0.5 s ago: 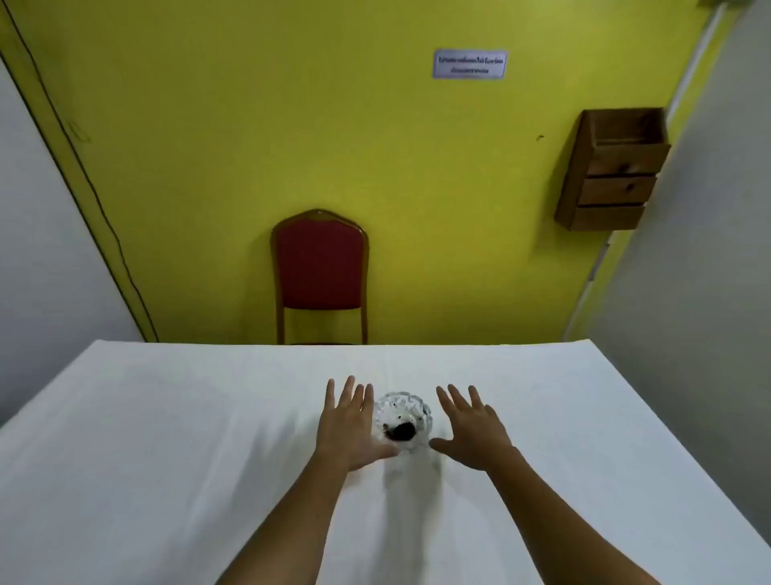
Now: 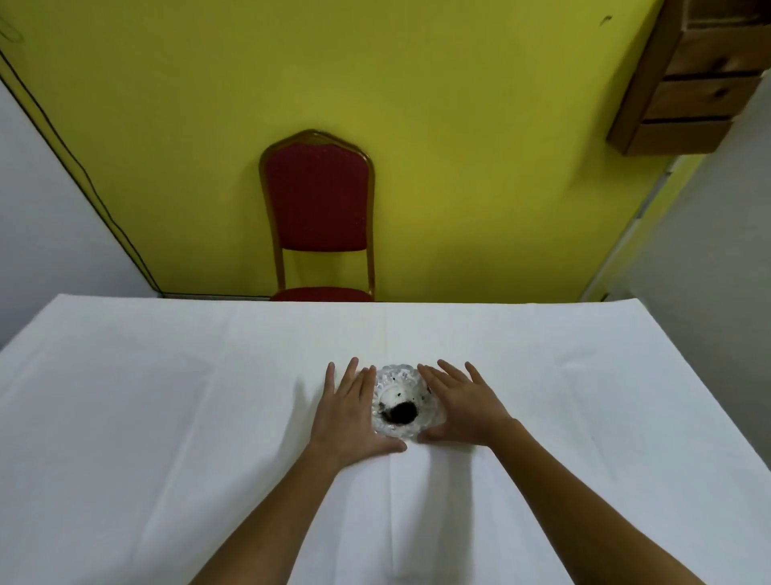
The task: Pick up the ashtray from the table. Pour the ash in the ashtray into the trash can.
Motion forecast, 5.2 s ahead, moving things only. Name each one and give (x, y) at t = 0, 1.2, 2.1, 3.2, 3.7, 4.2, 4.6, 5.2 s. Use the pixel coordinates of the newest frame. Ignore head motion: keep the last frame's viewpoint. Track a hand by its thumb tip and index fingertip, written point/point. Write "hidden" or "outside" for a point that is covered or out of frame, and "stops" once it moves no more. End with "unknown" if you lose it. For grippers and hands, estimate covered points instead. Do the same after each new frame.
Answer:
clear cut-glass ashtray: (402, 402) (450, 424) outside outside outside outside outside outside
left hand: (409, 442)/(371, 363) (451, 478)/(412, 363) outside outside outside outside outside outside
right hand: (415, 435)/(421, 361) (450, 480)/(480, 375) outside outside outside outside outside outside

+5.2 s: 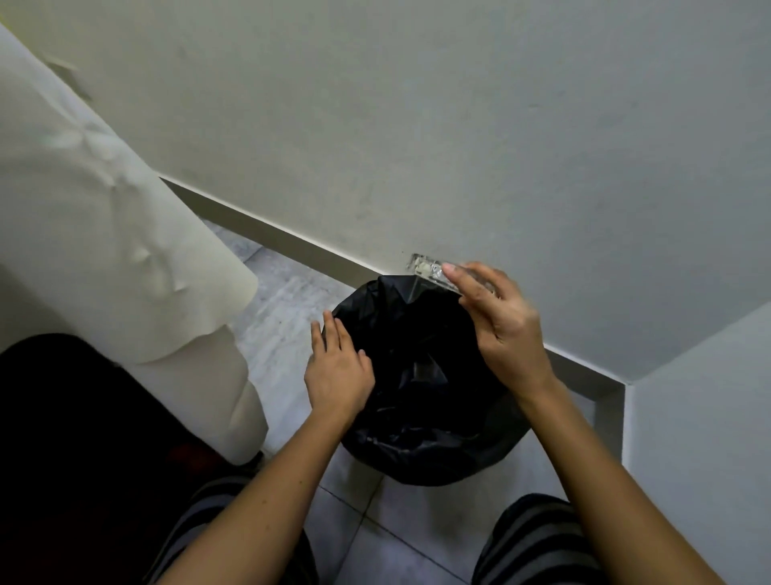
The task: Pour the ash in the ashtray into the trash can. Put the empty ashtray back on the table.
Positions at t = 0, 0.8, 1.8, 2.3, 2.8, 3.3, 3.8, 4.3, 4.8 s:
clear cut-glass ashtray: (448, 277) (439, 303) (489, 245) (453, 293) (437, 310) (433, 315) (456, 173) hidden hidden
left hand: (361, 345)/(332, 315) (367, 343)/(341, 313) (372, 348)/(347, 316) (377, 348)/(349, 312) (442, 355)/(389, 281) (435, 357)/(394, 281) (462, 255)/(382, 142) unknown
right hand: (466, 295)/(453, 260) (468, 303)/(454, 271) (516, 254)/(487, 233) (475, 301)/(462, 272) (473, 294)/(466, 276) (442, 348)/(460, 279) (480, 252)/(502, 111) unknown

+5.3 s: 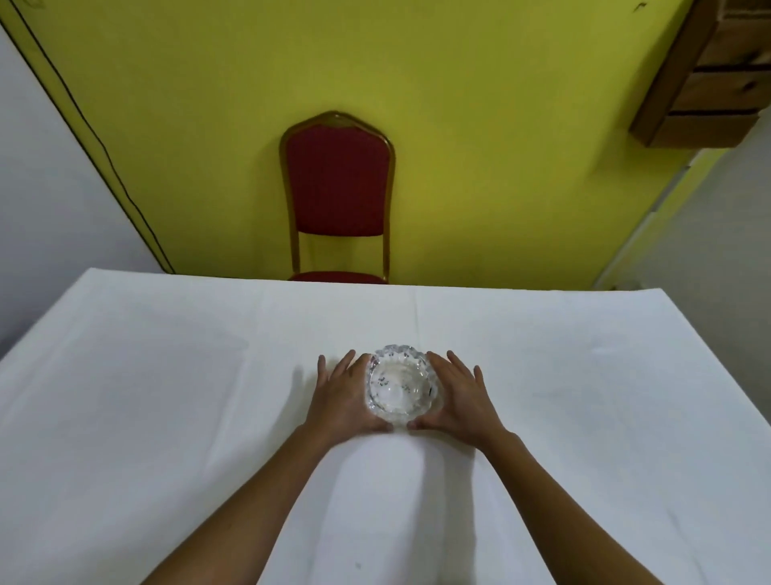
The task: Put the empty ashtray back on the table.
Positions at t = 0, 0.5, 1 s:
clear cut-glass ashtray: (401, 384) (415, 375) (420, 379)
left hand: (401, 425)/(367, 348) (410, 417)/(382, 341) (420, 401)/(385, 334)
right hand: (405, 424)/(427, 351) (418, 414)/(441, 344) (427, 387)/(451, 338)

